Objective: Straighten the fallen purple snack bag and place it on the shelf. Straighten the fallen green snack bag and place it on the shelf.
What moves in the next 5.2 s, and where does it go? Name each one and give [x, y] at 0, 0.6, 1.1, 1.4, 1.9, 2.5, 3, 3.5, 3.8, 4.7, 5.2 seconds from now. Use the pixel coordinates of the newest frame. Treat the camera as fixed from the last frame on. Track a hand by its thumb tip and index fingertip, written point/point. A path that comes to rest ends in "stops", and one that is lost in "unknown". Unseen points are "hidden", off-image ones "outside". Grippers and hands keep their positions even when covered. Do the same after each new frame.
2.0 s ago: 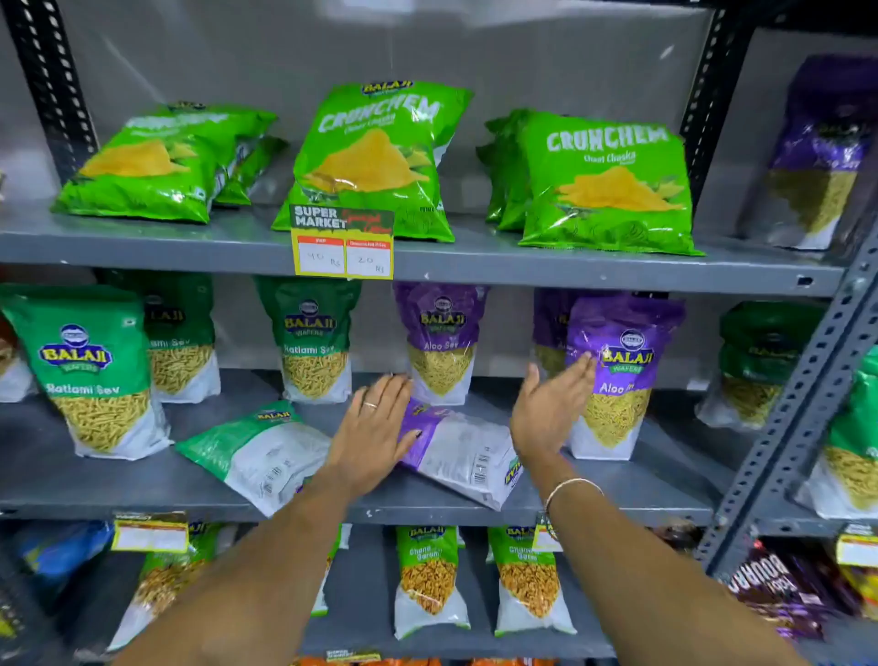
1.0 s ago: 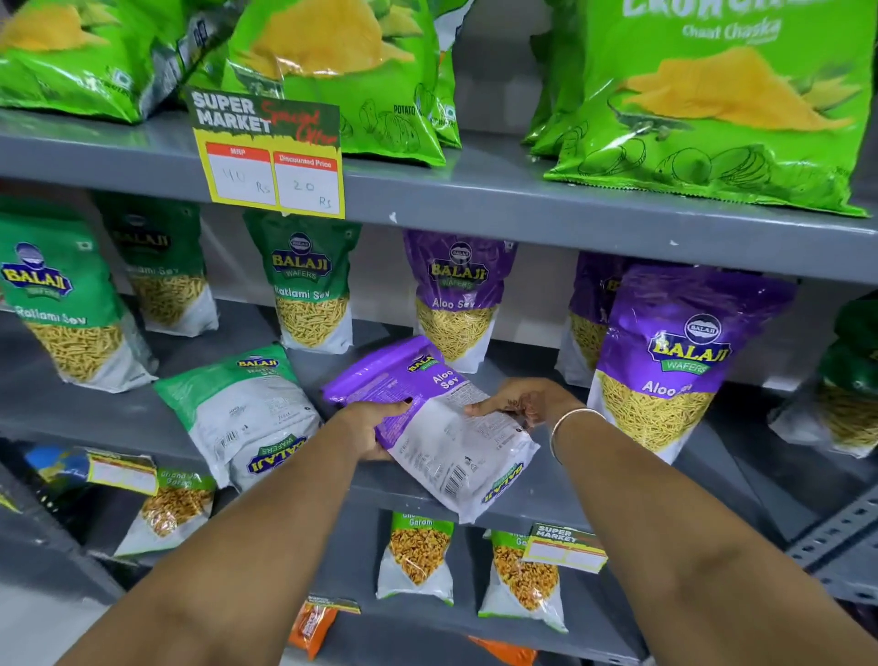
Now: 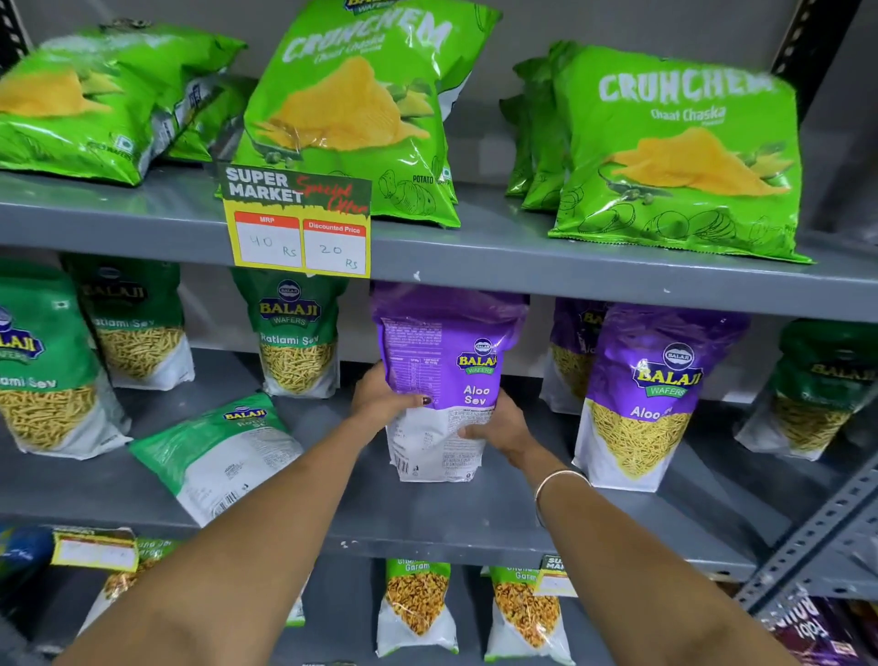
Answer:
purple Aloo Sev snack bag: [442, 380] [439, 393] [443, 387] [453, 384] [453, 384] [451, 381] [472, 382] stops
green Ratlami Sev snack bag: [222, 457] [222, 457] [222, 457] [222, 457] [222, 457] [222, 457] [254, 474] [244, 471] [217, 444] [261, 372] [263, 387]
left hand: [425, 407]/[411, 378] [415, 437]/[403, 400] [428, 442]/[417, 393] [409, 431]/[402, 405] [425, 427]/[407, 403] [412, 428]/[394, 405] [211, 424]/[174, 431] [206, 456]/[193, 467] [188, 438]/[178, 446] [202, 405]/[212, 386] [229, 415]/[236, 388]
right hand: [455, 441]/[473, 402] [465, 448]/[459, 413] [450, 459]/[457, 416] [475, 440]/[478, 410] [473, 447]/[471, 417] [479, 470]/[492, 463] [331, 432]/[353, 441] [262, 456]/[279, 467] [242, 454]/[243, 449] [272, 426]/[313, 403] [234, 440]/[281, 391]

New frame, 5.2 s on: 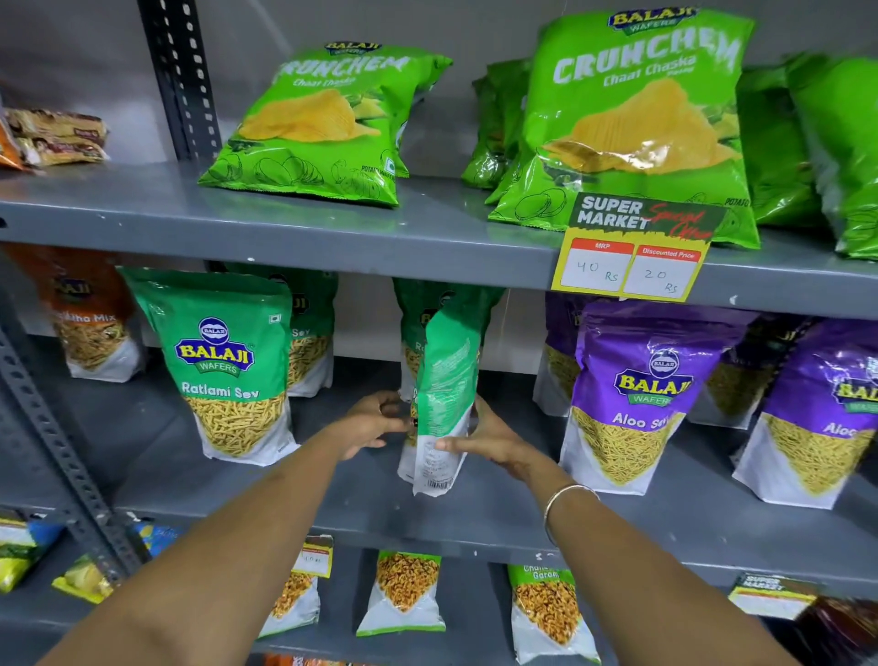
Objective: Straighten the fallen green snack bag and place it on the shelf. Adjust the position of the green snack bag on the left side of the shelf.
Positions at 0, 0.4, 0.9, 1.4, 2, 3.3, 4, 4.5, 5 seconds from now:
green Ratlami Sev snack bag: [442, 398] [440, 396] [453, 392] [451, 384] [439, 388] [427, 387] stops
green Ratlami Sev snack bag: [222, 367] [222, 367] [222, 367] [222, 367] [222, 367] [257, 365] [233, 392] [229, 395] [225, 395]
left hand: [415, 426]/[403, 398] [432, 436]/[420, 393] [415, 425]/[405, 397] [427, 431]/[400, 400] [409, 439]/[394, 407] [223, 442]/[213, 414] [192, 479]/[184, 443] stops
right hand: [434, 451]/[452, 401] [443, 455]/[454, 404] [477, 430]/[476, 408] [454, 443]/[468, 402] [448, 445]/[455, 406] [237, 442]/[274, 408] [219, 480]/[263, 438] [211, 484]/[254, 445] [212, 481]/[254, 442]

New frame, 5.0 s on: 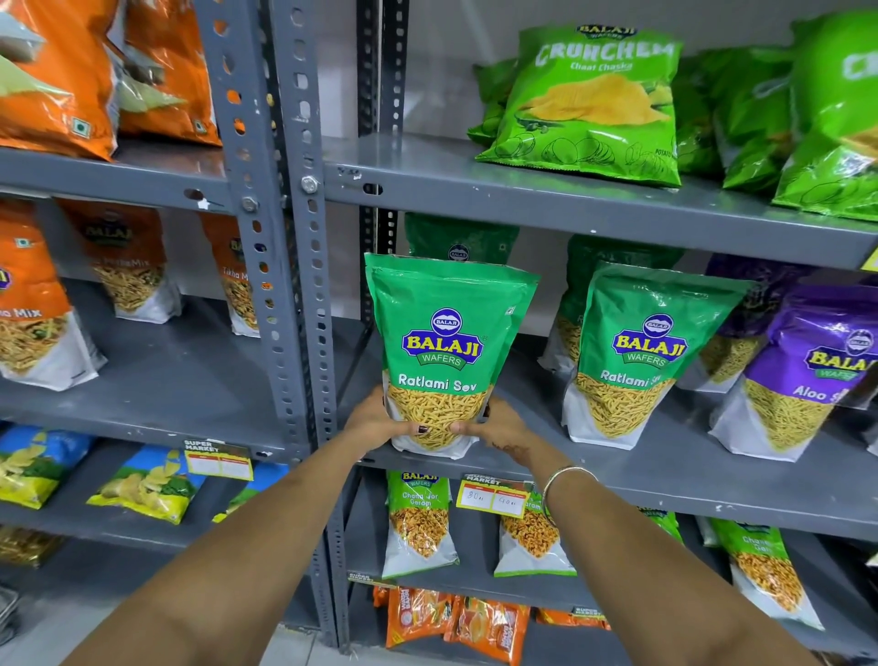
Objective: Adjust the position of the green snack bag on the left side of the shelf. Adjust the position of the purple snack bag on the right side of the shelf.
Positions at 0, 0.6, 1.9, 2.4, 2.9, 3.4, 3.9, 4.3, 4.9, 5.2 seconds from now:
purple Aloo Sev snack bag: [803, 373] [803, 373] [803, 373] [803, 373] [803, 373] [803, 373] [803, 373] [783, 368] [823, 398] [836, 407]
green Ratlami Sev snack bag: [639, 356] [639, 356] [644, 367] [644, 378] [643, 378] [640, 379] [626, 382] stops
green Ratlami Sev snack bag: [443, 354] [444, 354] [420, 354] stops
left hand: [422, 430]/[395, 394] [421, 435]/[392, 399] [629, 442]/[568, 406] [619, 453]/[570, 418] [618, 451]/[571, 414] [626, 458]/[570, 412] [766, 477]/[750, 419] [787, 430]/[716, 401] [833, 466]/[743, 429] [838, 472]/[748, 437]
right hand: [447, 429]/[460, 398] [450, 428]/[468, 395] [650, 445]/[640, 411] [654, 457]/[644, 423] [655, 459]/[644, 423] [657, 460]/[647, 425] [803, 465]/[823, 463] [820, 438]/[808, 410] [840, 469]/[817, 440] [850, 479]/[824, 449]

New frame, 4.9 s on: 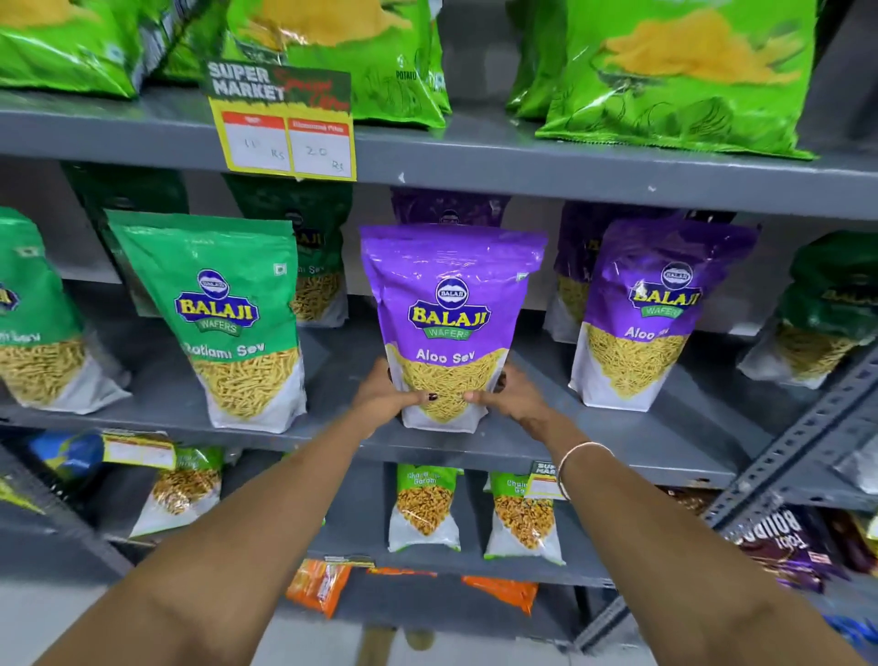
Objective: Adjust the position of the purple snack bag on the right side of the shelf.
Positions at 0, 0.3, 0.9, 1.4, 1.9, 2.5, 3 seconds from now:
purple Aloo Sev snack bag: [652, 313] [652, 313] [652, 313] [638, 316] [630, 322] [650, 353] [650, 356]
left hand: [437, 398]/[405, 368] [441, 404]/[405, 376] [438, 409]/[381, 359] [590, 387]/[561, 344] [621, 375]/[592, 353] [644, 413]/[599, 392] [647, 412]/[597, 389]
right hand: [465, 402]/[469, 375] [467, 411]/[473, 383] [480, 406]/[503, 380] [647, 376]/[687, 356] [645, 382]/[654, 363] [670, 423]/[684, 397] [673, 424]/[681, 397]

